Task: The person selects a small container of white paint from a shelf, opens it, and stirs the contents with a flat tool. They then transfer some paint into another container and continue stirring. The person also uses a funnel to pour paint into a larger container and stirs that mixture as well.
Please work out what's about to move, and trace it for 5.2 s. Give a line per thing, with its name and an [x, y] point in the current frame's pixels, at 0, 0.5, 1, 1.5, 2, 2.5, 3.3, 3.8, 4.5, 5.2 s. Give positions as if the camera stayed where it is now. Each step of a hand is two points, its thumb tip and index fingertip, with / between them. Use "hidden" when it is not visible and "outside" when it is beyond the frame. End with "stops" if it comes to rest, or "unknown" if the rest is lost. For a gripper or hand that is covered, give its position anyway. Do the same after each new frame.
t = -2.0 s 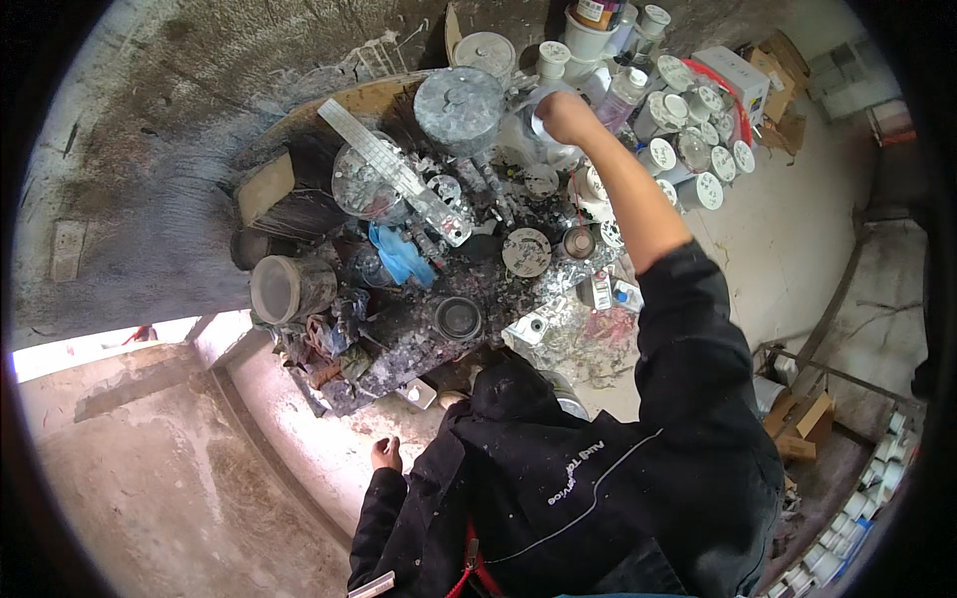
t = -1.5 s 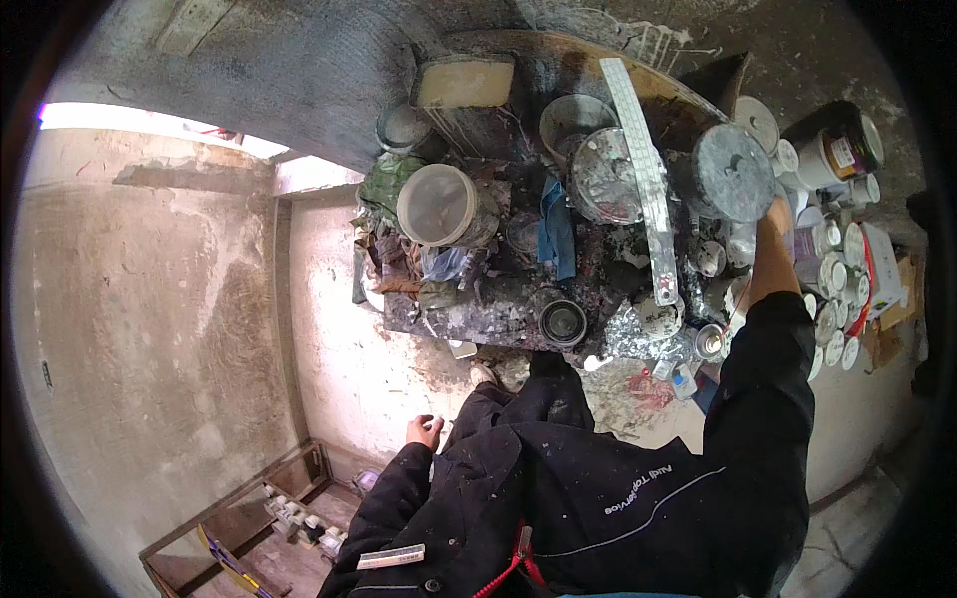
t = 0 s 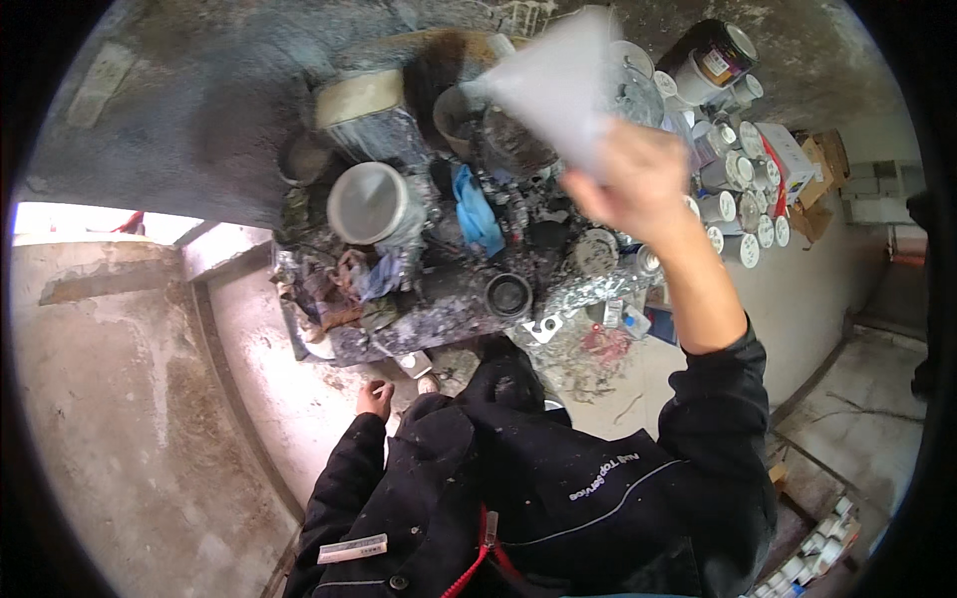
white paper funnel: [556, 87] [351, 194] [351, 194] hidden hidden hidden hidden hidden hidden hidden
left hand: [391, 385]/[382, 383] [345, 424]/[342, 421] [387, 392]/[382, 383] [469, 463]/[463, 449] [532, 481]/[526, 466] [650, 508]/[642, 497] [691, 430]/[690, 421] [694, 418]/[692, 410] [693, 410]/[692, 404] [689, 427]/[687, 418]
right hand: [581, 156]/[583, 147] [484, 395]/[501, 395] [407, 539]/[394, 532] [434, 572]/[422, 568] [482, 555]/[468, 555] [552, 550]/[539, 551] [601, 524]/[604, 523] [621, 526]/[625, 525] [607, 523]/[611, 523] [610, 535]/[613, 537]

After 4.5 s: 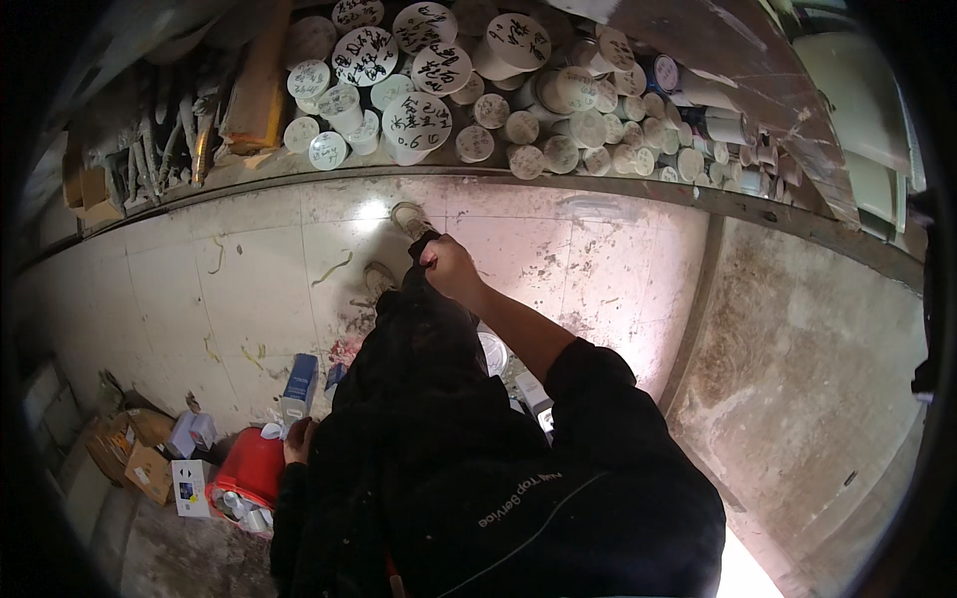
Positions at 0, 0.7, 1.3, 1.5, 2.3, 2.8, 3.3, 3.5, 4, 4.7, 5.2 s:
small white paint cup: [441, 81] [441, 81] [441, 81] [441, 81] [437, 75] [350, 242] [205, 390] [169, 397] [132, 392] [108, 378] [119, 394]
white cup lid with black handwriting: [441, 67] [441, 67] [441, 67] [441, 67] [436, 65] [333, 238] [172, 384] [139, 400] [110, 400] [95, 384] [103, 385]
left hand: [311, 426]/[307, 418] [318, 422]/[316, 415] [323, 423]/[320, 417] [317, 425]/[315, 420] [306, 432]/[300, 423] [305, 347]/[249, 293] [250, 424]/[143, 332] [185, 470]/[118, 411] [142, 473]/[99, 407] [129, 465]/[81, 394] [144, 450]/[94, 407]
right hand: [431, 262]/[423, 260] [427, 223]/[423, 222] [413, 216]/[412, 215] [415, 181]/[418, 171] [417, 84]/[469, 36] [320, 295]/[401, 103] [203, 430]/[169, 294] [176, 438]/[137, 313] [153, 435]/[106, 320] [129, 423]/[96, 320] [142, 444]/[94, 347]

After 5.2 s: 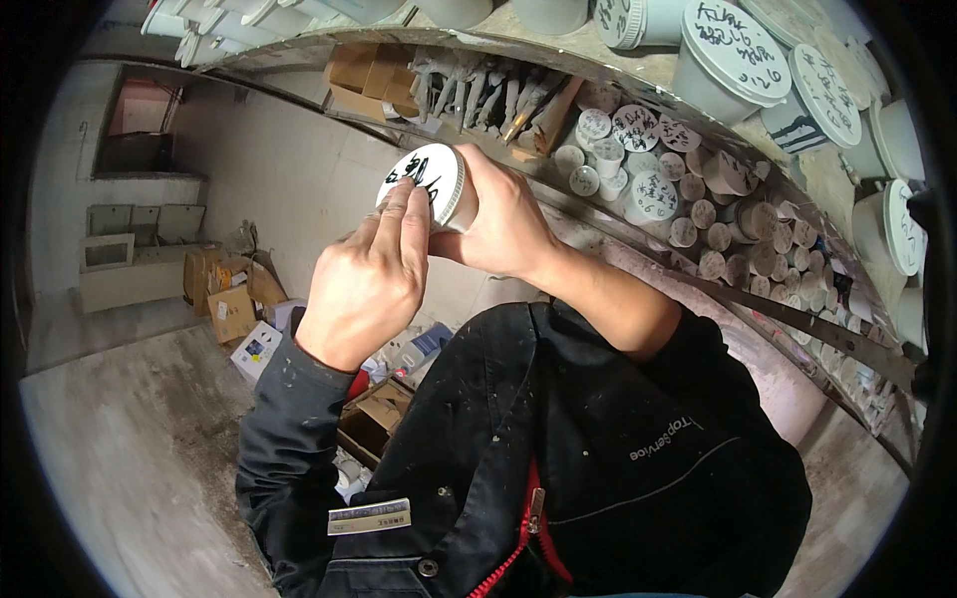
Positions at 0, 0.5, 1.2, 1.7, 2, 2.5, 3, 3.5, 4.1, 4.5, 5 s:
small white paint cup: [449, 196] [427, 242] [428, 308] [382, 355] [412, 429] [495, 536] [537, 588] outside outside outside outside
white cup lid with black handwriting: [420, 185] [394, 221] [337, 278] [331, 369] [424, 471] [564, 547] [554, 572] stops
left hand: [402, 243]/[413, 186] [347, 289]/[369, 219] [310, 331]/[308, 276] [343, 408]/[321, 377] [451, 486]/[430, 473] [588, 544]/[579, 541] [572, 574]/[568, 569] [570, 573]/[569, 572] outside outside outside
right hand: [411, 238]/[438, 163] [417, 294]/[430, 195] [441, 370]/[399, 257] [417, 398]/[347, 327] [458, 452]/[378, 419] [531, 537]/[468, 536] [564, 587]/[517, 584] outside outside outside outside

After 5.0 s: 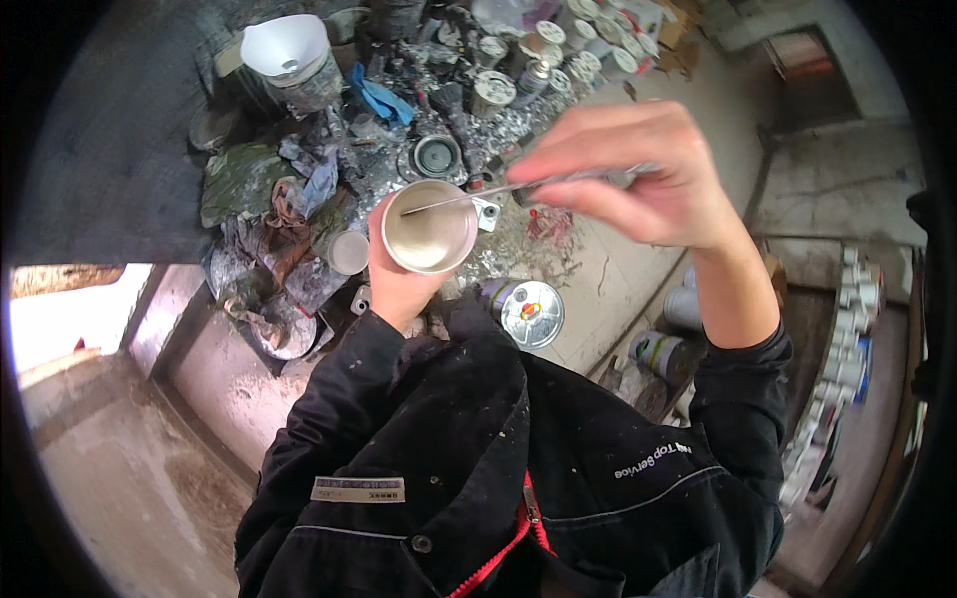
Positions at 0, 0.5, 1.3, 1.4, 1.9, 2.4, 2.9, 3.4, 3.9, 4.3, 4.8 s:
flat metal mixing stick: [523, 185] [570, 321] [729, 406] [739, 405] [751, 421] [737, 431] [742, 438] [750, 449] [750, 469] [751, 467] [735, 439]
small white paint cup: [429, 227] [504, 273] [584, 320] [594, 328] [608, 337] [605, 337] [607, 344] [611, 351] [616, 367] [619, 370] [626, 365]
left hand: [466, 255]/[402, 191] [521, 307]/[484, 231] [590, 355]/[579, 283] [596, 362]/[589, 291] [607, 369]/[609, 302] [603, 370]/[604, 302] [607, 376]/[607, 309] [606, 384]/[615, 318] [611, 399]/[626, 335] [617, 401]/[628, 338] [617, 400]/[634, 337]
right hand: [557, 177]/[541, 163] [556, 288]/[561, 271] [671, 359]/[678, 347] [683, 358]/[691, 346] [701, 369]/[706, 361] [687, 382]/[691, 369] [692, 384]/[697, 375] [697, 398]/[704, 388] [694, 415]/[700, 405] [700, 414]/[704, 405] [747, 411]/[734, 402]

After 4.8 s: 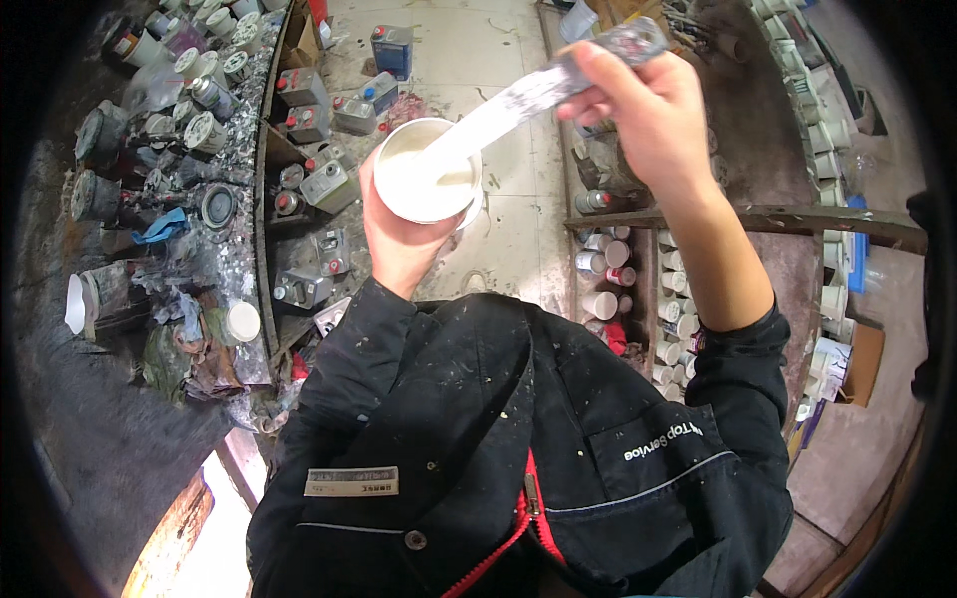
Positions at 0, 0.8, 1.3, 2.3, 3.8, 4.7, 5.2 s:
flat metal mixing stick: [531, 97] [579, 130] [530, 144] [713, 182] [767, 196] [794, 254] [797, 266]
small white paint cup: [426, 172] [440, 188] [481, 200] [620, 192] [684, 202] [717, 263] [718, 262]
left hand: [466, 207]/[398, 143] [482, 222]/[415, 157] [517, 226]/[458, 161] [641, 227]/[615, 158] [690, 239]/[690, 177] [714, 295]/[724, 238] [713, 292]/[725, 237]
right hand: [583, 51]/[559, 64] [624, 116]/[600, 96] [536, 159]/[537, 141] [709, 187]/[719, 178] [764, 198]/[770, 200] [792, 260]/[792, 254] [794, 265]/[794, 262]

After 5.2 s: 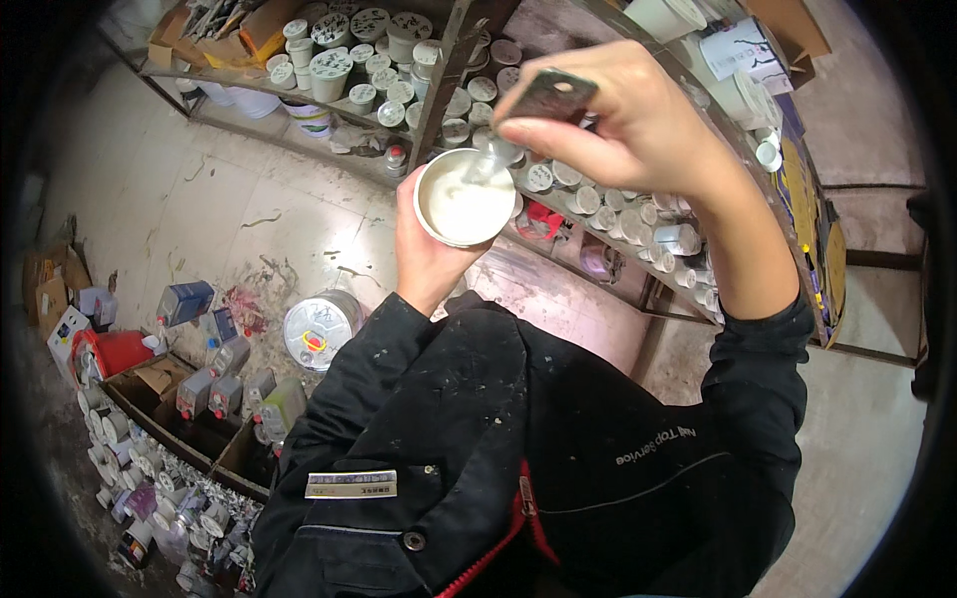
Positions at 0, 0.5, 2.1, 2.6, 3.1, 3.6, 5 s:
flat metal mixing stick: [523, 123] [556, 123] [560, 125] [619, 157] [603, 187] [600, 188] [583, 198]
small white paint cup: [465, 197] [456, 188] [476, 206] [532, 185] [547, 187] [551, 183] [531, 193]
left hand: [502, 230]/[437, 163] [496, 217]/[430, 157] [514, 240]/[460, 166] [545, 230]/[506, 107] outside outside outside
right hand: [515, 134]/[512, 123] [554, 109]/[553, 116] [574, 93]/[550, 99] [562, 170]/[547, 150] [575, 185]/[565, 174] [576, 183]/[566, 174] [556, 193]/[548, 182]

